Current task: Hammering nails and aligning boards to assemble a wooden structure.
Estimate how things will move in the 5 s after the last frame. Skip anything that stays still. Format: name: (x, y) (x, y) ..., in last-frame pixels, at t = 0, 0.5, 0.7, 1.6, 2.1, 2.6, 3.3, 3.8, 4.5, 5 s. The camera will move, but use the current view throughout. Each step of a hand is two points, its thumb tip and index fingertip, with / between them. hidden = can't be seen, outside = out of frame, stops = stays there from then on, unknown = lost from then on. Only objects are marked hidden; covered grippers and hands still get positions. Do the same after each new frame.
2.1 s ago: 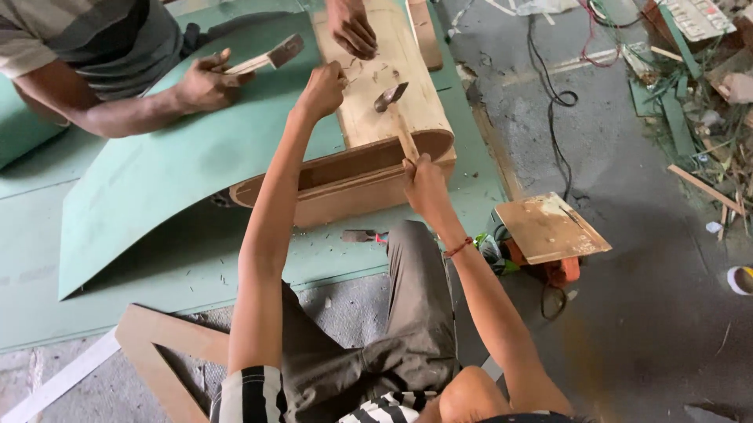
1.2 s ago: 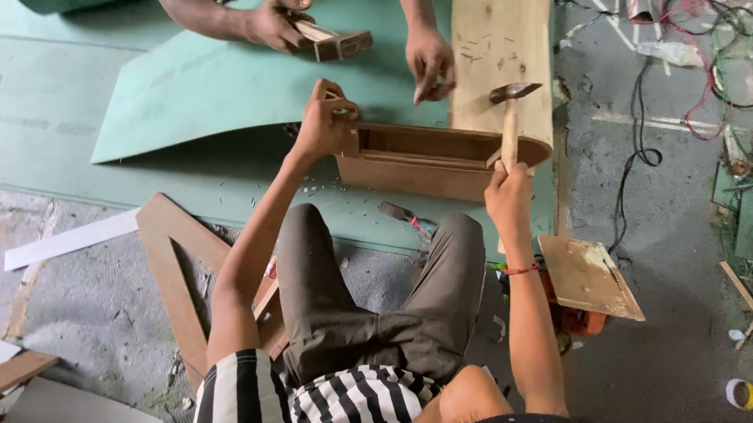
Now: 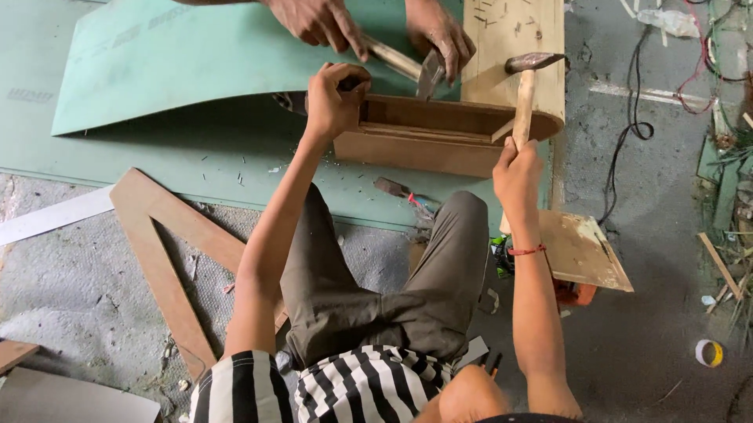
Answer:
wooden-handled hammer: (524, 106) (524, 106) (522, 107) (525, 109) (524, 111) (518, 109) (525, 107) (434, 187) (442, 250) (428, 255)
right hand: (509, 138)/(514, 153) (508, 139)/(511, 155) (507, 139)/(511, 153) (509, 138)/(514, 155) (507, 140)/(514, 152) (505, 138)/(512, 152) (512, 140)/(517, 152) (440, 220)/(454, 234) (445, 276)/(452, 285) (439, 280)/(451, 291)

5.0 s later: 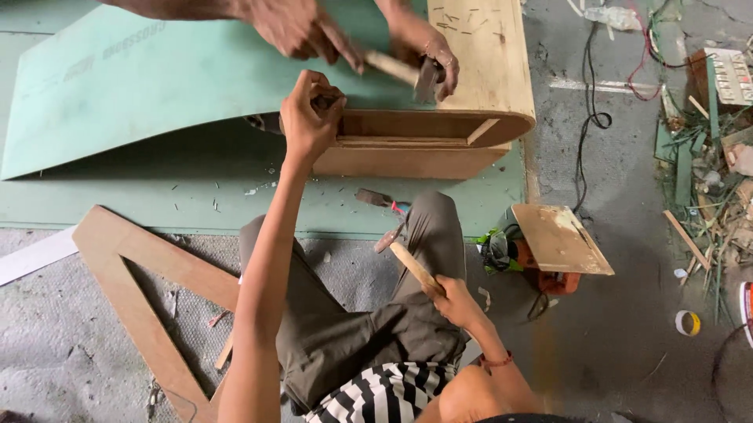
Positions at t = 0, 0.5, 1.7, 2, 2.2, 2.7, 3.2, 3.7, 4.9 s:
wooden-handled hammer: (411, 263) (412, 256) (415, 258) (422, 242) (421, 230) (400, 124) (390, 115) (395, 109) (410, 76)
right hand: (424, 287)/(436, 297) (424, 281)/(437, 293) (426, 282)/(438, 295) (433, 270)/(443, 282) (435, 260)/(443, 273) (419, 156)/(439, 160) (414, 142)/(432, 144) (419, 138)/(436, 142) (432, 109)/(449, 117)

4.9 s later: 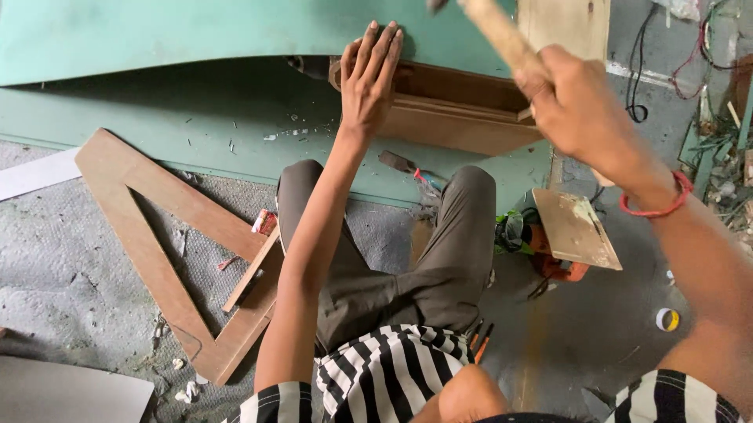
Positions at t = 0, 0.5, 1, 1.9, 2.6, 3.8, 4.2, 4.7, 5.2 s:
wooden-handled hammer: (500, 35) (473, 53) (487, 47) (471, 65) (469, 65) (571, 126) (564, 132) (564, 129) (587, 125)
left hand: (387, 61)/(396, 29) (392, 63)/(396, 29) (391, 65)/(394, 29) (395, 66)/(394, 32) (394, 66)/(392, 31) (447, 102)/(451, 71) outside outside (475, 133)/(479, 128)
right hand: (518, 78)/(530, 90) (502, 100)/(519, 110) (508, 96)/(521, 108) (499, 101)/(508, 110) (491, 101)/(509, 106) (564, 154)/(558, 166) (557, 161)/(546, 175) (558, 159)/(549, 170) (576, 155)/(560, 167)

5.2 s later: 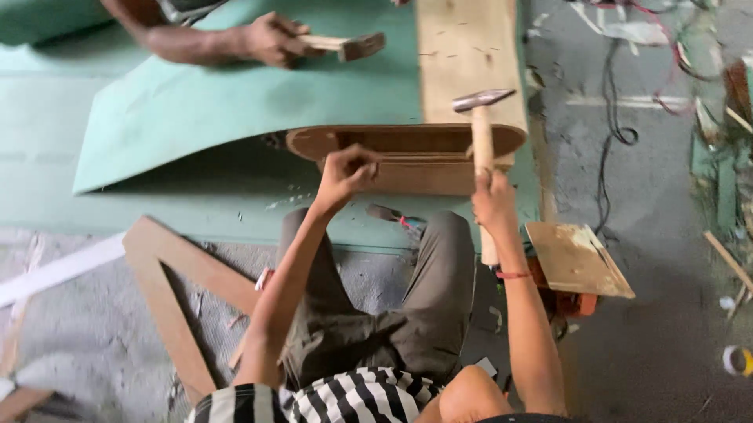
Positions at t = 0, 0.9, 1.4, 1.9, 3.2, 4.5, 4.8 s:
wooden-handled hammer: (482, 143) (480, 139) (477, 139) (472, 142) (349, 110) (359, 104) (358, 105)
left hand: (374, 165)/(378, 161) (318, 108)/(316, 104) (310, 110)/(314, 109) (315, 111)/(317, 107) (322, 115)/(320, 112) (328, 117)/(322, 113) (326, 130)/(314, 107)
right hand: (480, 170)/(475, 183) (475, 163)/(477, 181) (473, 166)/(475, 181) (469, 166)/(468, 183) (370, 134)/(392, 135) (380, 126)/(403, 129) (381, 126)/(406, 129)

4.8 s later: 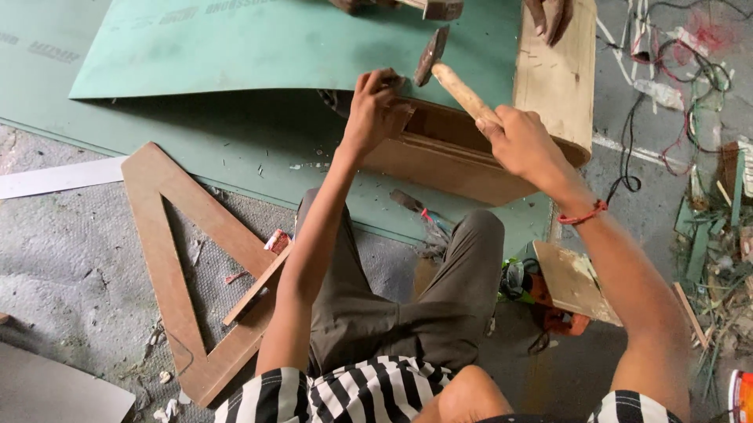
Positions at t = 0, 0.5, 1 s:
wooden-handled hammer: (461, 93) (453, 70) (444, 81)
left hand: (406, 106)/(402, 78) (410, 108)/(390, 68) (411, 93)/(384, 68)
right hand: (481, 122)/(501, 132) (472, 100)/(494, 111) (466, 107)/(490, 116)

